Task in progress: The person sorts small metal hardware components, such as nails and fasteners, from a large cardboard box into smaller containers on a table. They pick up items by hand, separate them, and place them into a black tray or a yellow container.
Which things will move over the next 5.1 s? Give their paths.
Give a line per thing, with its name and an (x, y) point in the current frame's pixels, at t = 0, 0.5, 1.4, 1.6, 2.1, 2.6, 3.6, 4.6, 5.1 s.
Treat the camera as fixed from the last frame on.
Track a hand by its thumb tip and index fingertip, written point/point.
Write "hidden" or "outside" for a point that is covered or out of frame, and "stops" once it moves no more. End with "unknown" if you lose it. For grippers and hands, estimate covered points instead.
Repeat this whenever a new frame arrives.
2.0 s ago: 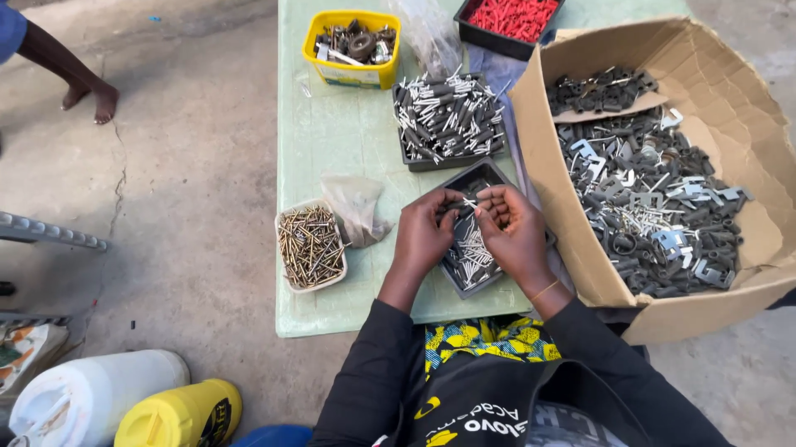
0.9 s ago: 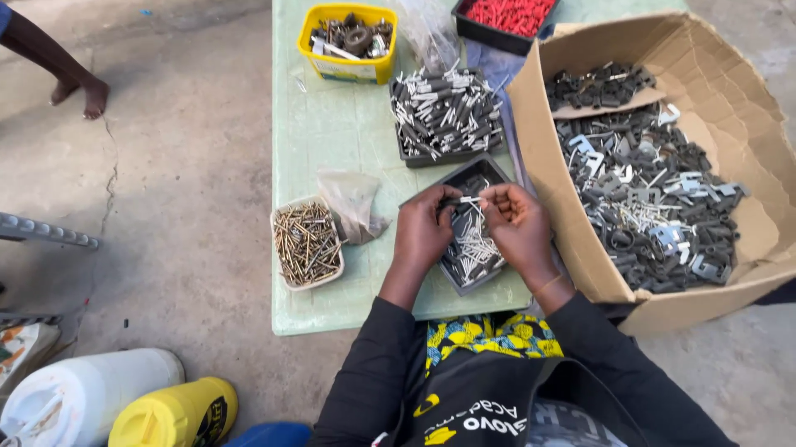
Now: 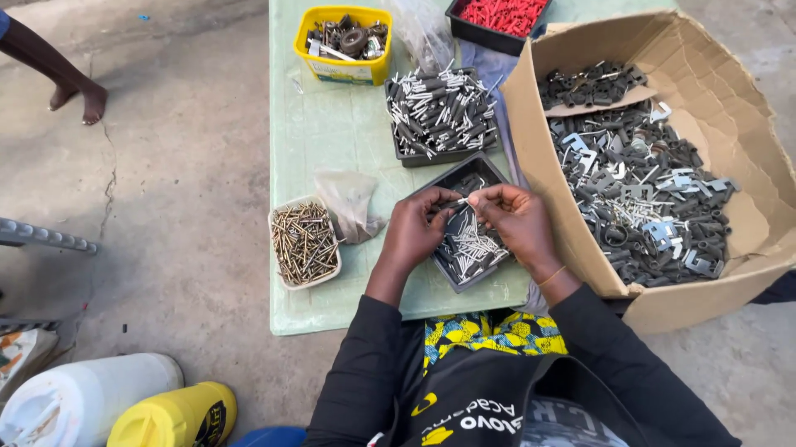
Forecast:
right hand: (472, 202)/(473, 195) (462, 227)/(467, 212) (487, 189)/(491, 186) (487, 189)/(490, 186) (474, 193)/(478, 189) (481, 191)/(484, 188) (487, 188)/(485, 186) (474, 206)/(473, 200) (473, 206)/(469, 199)

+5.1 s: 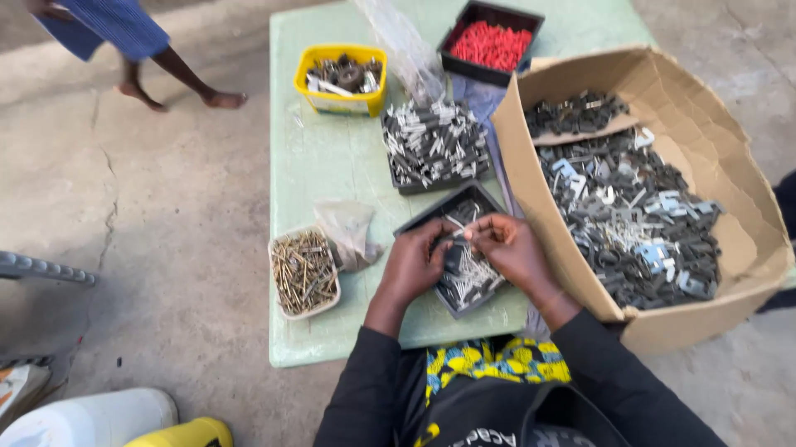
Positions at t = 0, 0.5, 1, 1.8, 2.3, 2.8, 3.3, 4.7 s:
black plastic sleeve with white pins: (450, 235) (402, 171) (392, 135) hidden hidden hidden hidden hidden
left hand: (449, 244)/(458, 231) (411, 176)/(406, 170) (411, 136)/(388, 123) (425, 157)/(384, 126) (475, 254)/(471, 224) (465, 257)/(463, 250) (458, 251)/(455, 248) (428, 219)/(427, 201)
right hand: (468, 236)/(465, 229) (473, 231)/(473, 219) (472, 232)/(472, 220) (472, 226)/(472, 215) (477, 226)/(475, 215) (478, 224)/(476, 213) (476, 227)/(476, 214) (471, 233)/(463, 228)

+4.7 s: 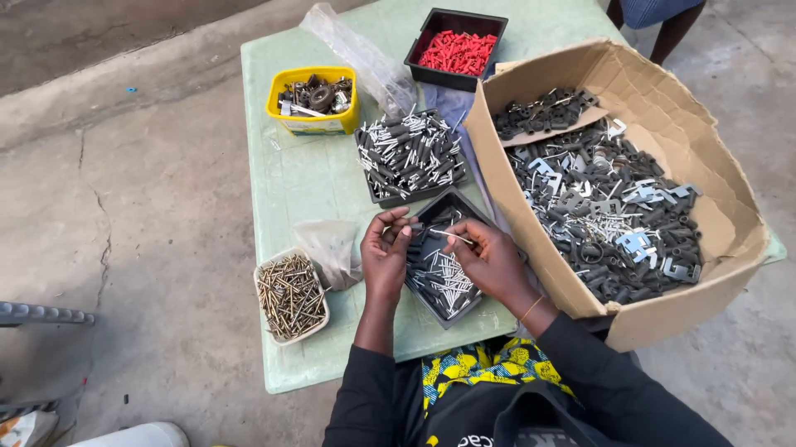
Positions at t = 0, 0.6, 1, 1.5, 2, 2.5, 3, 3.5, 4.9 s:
black plastic sleeve with white pins: (412, 227) (431, 232) (430, 238) (414, 232) (413, 228) (416, 230) (425, 232) stops
thin white pin: (450, 236) (454, 232) (451, 233) (437, 229) (436, 224) (440, 224) hidden hidden hidden
left hand: (409, 228)/(406, 210) (433, 240)/(432, 220) (435, 241)/(440, 225) (417, 233)/(422, 217) (416, 231)/(419, 216) (417, 232)/(422, 216) (422, 235)/(430, 221) (420, 231)/(426, 218) (420, 231)/(426, 215)
right hand: (452, 239)/(444, 234) (453, 237)/(442, 225) (459, 234)/(451, 230) (450, 258)/(449, 239) (449, 260)/(457, 252) (465, 230)/(462, 219) (460, 236)/(447, 225) (473, 228)/(470, 202) (464, 217)/(451, 210)

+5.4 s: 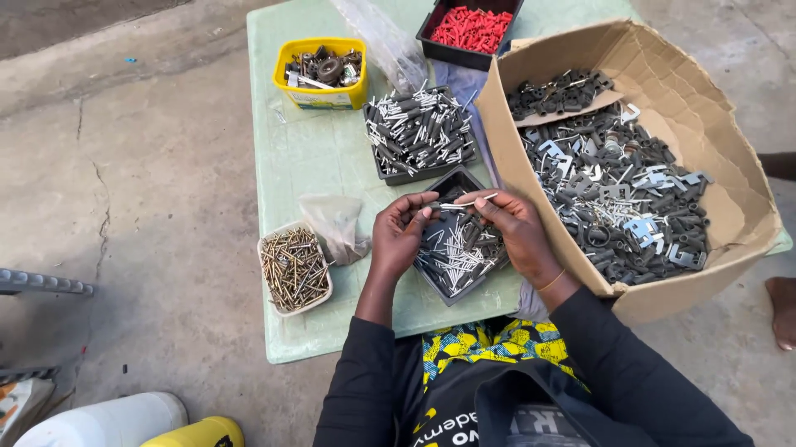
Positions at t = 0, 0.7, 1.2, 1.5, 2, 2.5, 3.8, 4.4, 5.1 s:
black plastic sleeve with white pins: (434, 206) (433, 208) (420, 201) (416, 201) (435, 213) (439, 215) (439, 210) (424, 201) (445, 204)
left hand: (429, 208)/(434, 192) (425, 209)/(433, 196) (415, 202)/(421, 188) (416, 205)/(417, 188) (429, 215)/(439, 200) (435, 216)/(445, 204) (436, 213)/(443, 208) (421, 207)/(424, 195) (437, 216)/(446, 202)
right hand: (474, 197)/(460, 192) (462, 226)/(456, 199) (452, 243)/(460, 236) (458, 220)/(456, 216) (459, 216)/(456, 211) (469, 216)/(458, 210) (467, 210)/(470, 186) (452, 249)/(455, 243) (469, 200)/(473, 192)

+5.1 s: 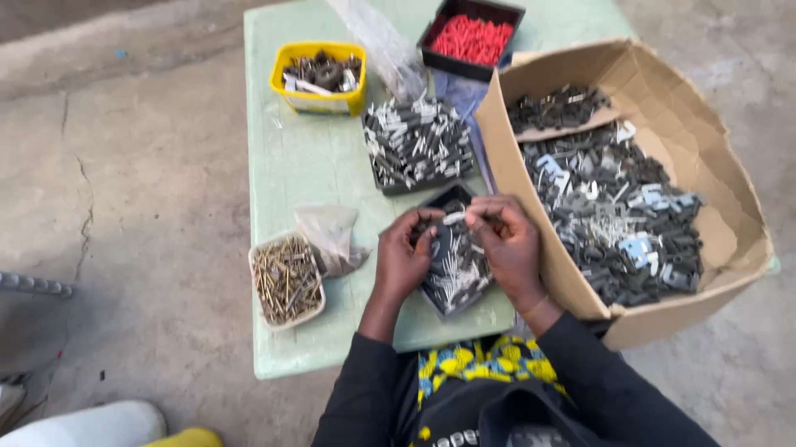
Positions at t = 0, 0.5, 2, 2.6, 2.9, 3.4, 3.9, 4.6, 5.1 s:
black plastic sleeve with white pins: (443, 220) (442, 226) (441, 232) (422, 213) (358, 152) (374, 134) hidden hidden hidden
left hand: (434, 231)/(444, 217) (435, 232)/(446, 217) (434, 234)/(447, 215) (419, 212)/(423, 198) (369, 143)/(365, 125) (381, 134)/(377, 109) (458, 228)/(467, 211) (517, 235)/(546, 223) (521, 235)/(554, 224)
right hand: (467, 217)/(471, 209) (464, 223)/(466, 217) (459, 230)/(460, 229) (461, 225)/(467, 199) (463, 229)/(466, 213) (459, 232)/(461, 217) (479, 225)/(480, 204) (577, 208)/(581, 204) (586, 215)/(582, 200)

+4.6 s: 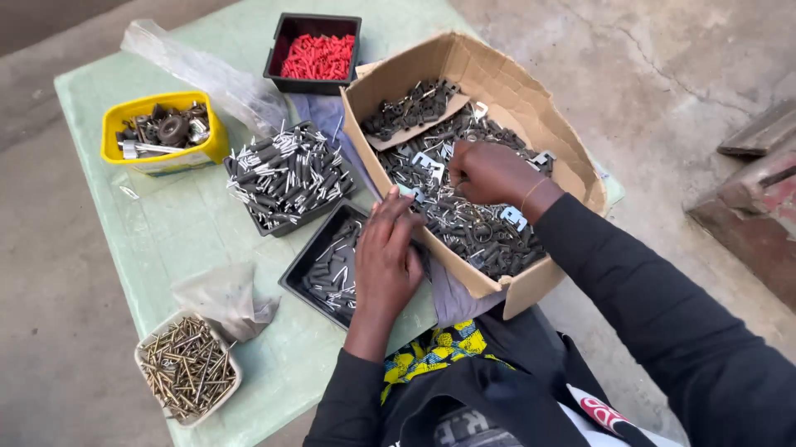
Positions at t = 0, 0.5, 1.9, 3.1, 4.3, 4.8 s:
small bunch of silver nails: hidden (464, 183) (477, 185) (483, 181) (512, 141) (444, 160)
left hand: (404, 241)/(424, 222) (407, 240)/(430, 221) (465, 163)/(461, 160) (447, 176)/(446, 178) (461, 125)/(463, 130) (439, 126)/(457, 140)
right hand: (457, 191)/(460, 186) (466, 196)/(458, 183) (486, 191)/(477, 185) (465, 196)/(472, 196) (516, 110)/(489, 115) (473, 115)/(468, 104)

